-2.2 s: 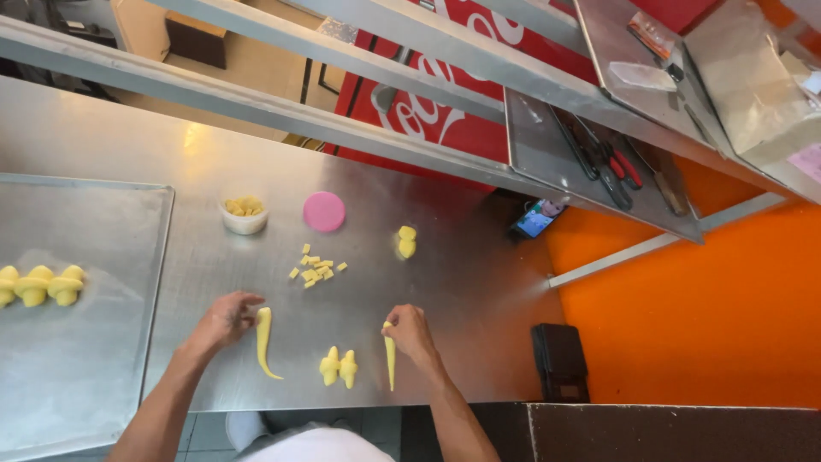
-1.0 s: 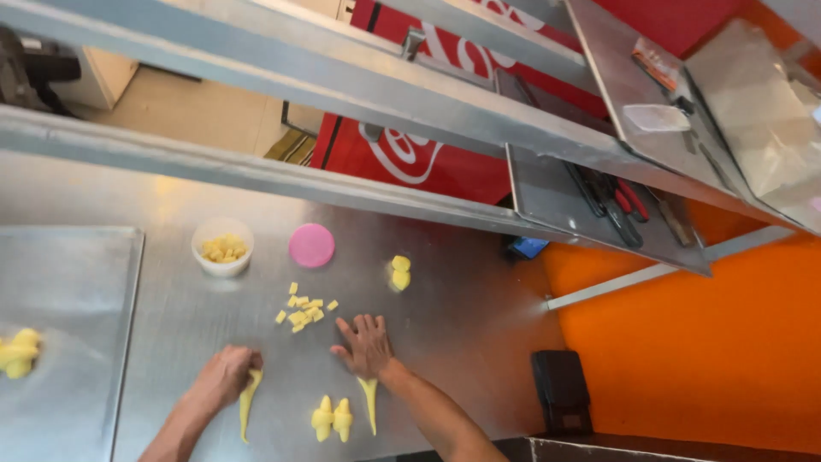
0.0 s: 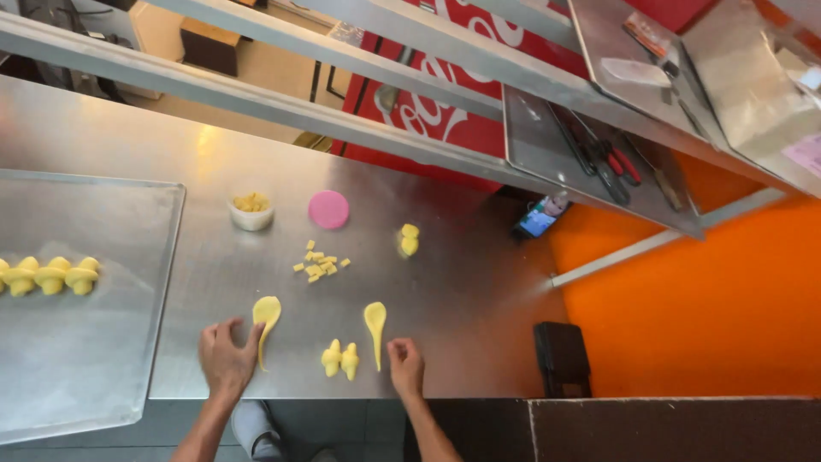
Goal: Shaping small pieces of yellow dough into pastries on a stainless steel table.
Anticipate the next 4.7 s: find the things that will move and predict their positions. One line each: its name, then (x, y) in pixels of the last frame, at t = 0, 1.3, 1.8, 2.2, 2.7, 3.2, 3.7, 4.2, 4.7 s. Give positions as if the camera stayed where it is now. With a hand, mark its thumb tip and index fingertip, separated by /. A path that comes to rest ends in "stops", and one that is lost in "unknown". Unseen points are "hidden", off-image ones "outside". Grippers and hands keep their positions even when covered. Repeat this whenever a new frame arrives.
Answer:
yellow dough piece: (266, 317) (266, 317) (266, 317) (267, 333) (266, 330) (267, 318) (268, 327) (262, 332) (272, 335)
small cheese cube: (345, 262) (344, 266) (376, 318) (378, 319) hidden hidden hidden hidden hidden
small cheese cube: (299, 267) (299, 267) (296, 273) (267, 314) hidden hidden hidden hidden hidden
right hand: (390, 344)/(392, 345) (343, 267)/(344, 260) (381, 321)/(383, 314) (380, 326)/(380, 326) (375, 322)/(372, 312) (379, 329)/(372, 326) (355, 279)/(365, 289) (347, 284)/(361, 297) (346, 285)/(359, 295)

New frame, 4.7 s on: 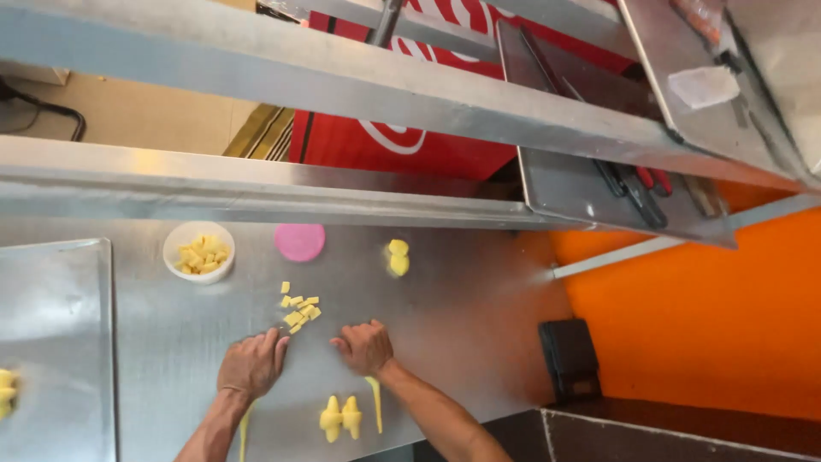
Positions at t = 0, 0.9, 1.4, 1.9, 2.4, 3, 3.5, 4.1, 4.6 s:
yellow dough piece: (245, 417) (245, 403) (235, 442) (271, 450) (270, 449) (299, 419) (307, 398) stops
yellow dough piece: (375, 388) (371, 389) (372, 421) (378, 424) (369, 443) (348, 398) (340, 386) (330, 372) (330, 372)
yellow dough piece: (399, 248) (399, 248) (399, 248) (399, 248) (399, 248) (399, 248) (399, 248) (275, 371) (241, 421)
yellow dough piece: (399, 264) (399, 264) (399, 264) (399, 264) (399, 264) (399, 264) (399, 264) (403, 354) hidden
left hand: (283, 337)/(265, 342) (230, 425)/(240, 422) outside/(221, 447) outside/(266, 457) outside/(264, 449) (294, 422)/(287, 420) (382, 262)/(380, 249) (275, 365)/(267, 366) (274, 355)/(248, 372)
right hand: (328, 336)/(344, 341) (379, 401)/(377, 392) (375, 440)/(382, 424) (360, 447)/(382, 412) (347, 456)/(364, 441) (350, 398)/(351, 389) (390, 297)/(402, 288) (405, 362)/(406, 350) (367, 356)/(394, 364)

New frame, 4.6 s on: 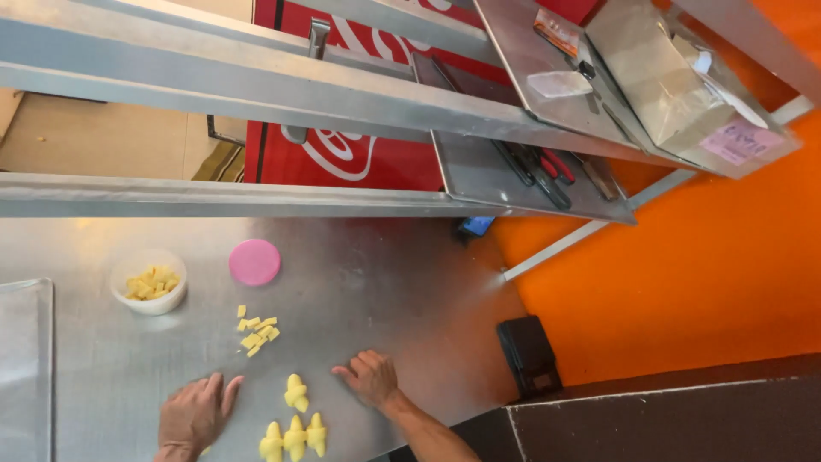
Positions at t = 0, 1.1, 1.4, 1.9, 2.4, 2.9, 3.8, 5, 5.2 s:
yellow dough piece: (205, 448) (205, 425) (205, 419) (209, 421) (201, 414) (211, 458) outside (192, 423) (199, 417)
yellow dough piece: hidden (369, 388) (362, 383) (361, 385) (372, 381) (371, 393) (379, 404) (351, 391) (352, 386)
left hand: (237, 377)/(211, 397) (226, 401)/(197, 373) (228, 415)/(193, 380) (215, 390)/(189, 363) (205, 357)/(176, 334) (194, 420)/(178, 387) outside/(248, 445) (194, 404)/(202, 392) (190, 401)/(203, 383)
right hand: (333, 369)/(361, 373) (358, 381)/(366, 347) (356, 388)/(365, 351) (360, 366)/(370, 336) (372, 341)/(378, 317) (374, 373)/(381, 346) (381, 416)/(375, 382) (342, 371)/(346, 366) (313, 354)/(316, 327)

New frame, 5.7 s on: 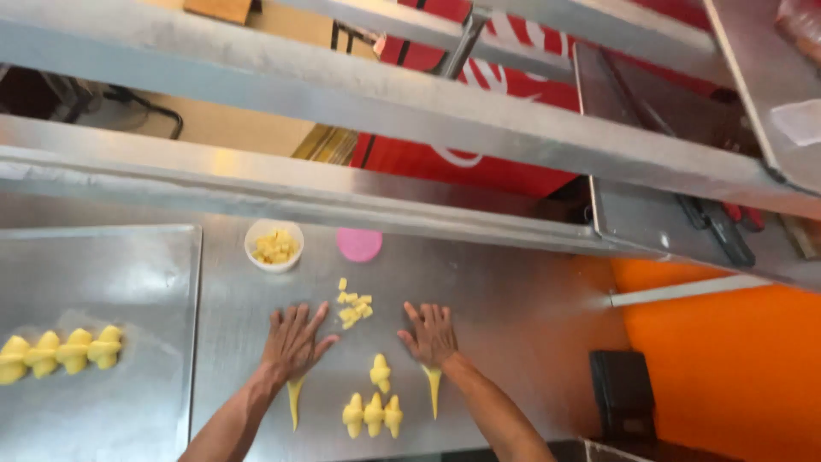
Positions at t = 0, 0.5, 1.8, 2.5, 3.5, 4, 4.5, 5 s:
yellow dough piece: (295, 388) (291, 377) (291, 377) (291, 377) (292, 400) (291, 405) (292, 395) (295, 401)
yellow dough piece: (432, 379) (430, 372) (430, 372) (430, 372) (428, 391) (432, 405) (431, 392) (434, 400)
small cheese cube: hidden hidden (349, 307) (442, 378) hidden hidden hidden hidden
left hand: (332, 343)/(323, 309) (287, 410)/(272, 399) (295, 398)/(296, 374) (324, 374)/(325, 365) (295, 372)/(296, 371) (327, 335)/(312, 343) stops
right hand: (400, 337)/(406, 310) (449, 394)/(449, 392) (348, 310)/(347, 302) (446, 379)/(442, 372) (432, 368)/(430, 368) (416, 346)/(418, 347) (404, 347)/(418, 354) (408, 334)/(419, 345)

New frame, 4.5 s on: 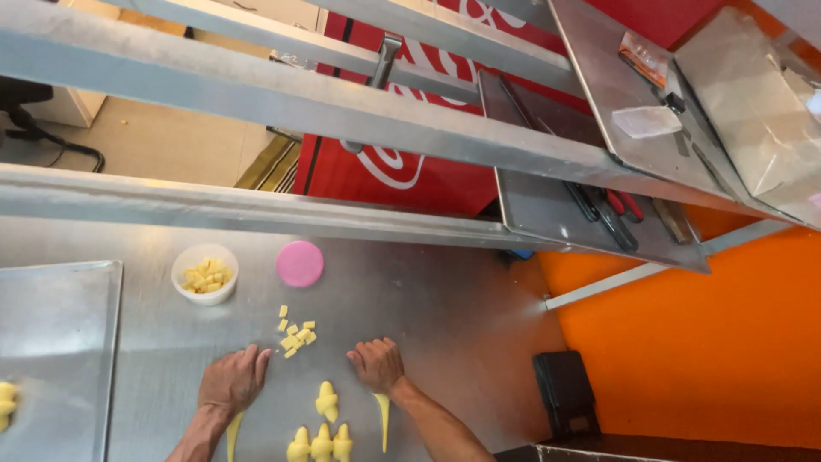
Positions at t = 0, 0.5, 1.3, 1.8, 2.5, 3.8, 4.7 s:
yellow dough piece: (327, 400) (327, 400) (327, 400) (327, 400) (327, 400) (310, 402) outside
yellow dough piece: (233, 427) (237, 432) (241, 431) outside (265, 455) (298, 405) outside
yellow dough piece: (382, 404) (385, 412) (384, 407) (390, 434) (374, 437) (323, 402) outside
left hand: (270, 358)/(253, 373) (273, 356)/(258, 369) (231, 432)/(240, 416) outside outside/(275, 431) (291, 411)/(308, 378) outside
right hand: (352, 361)/(367, 368) (356, 348)/(367, 359) (390, 411)/(386, 392) (390, 448)/(394, 430) (365, 452)/(387, 425) (321, 416)/(310, 385) (26, 363)/(32, 310)

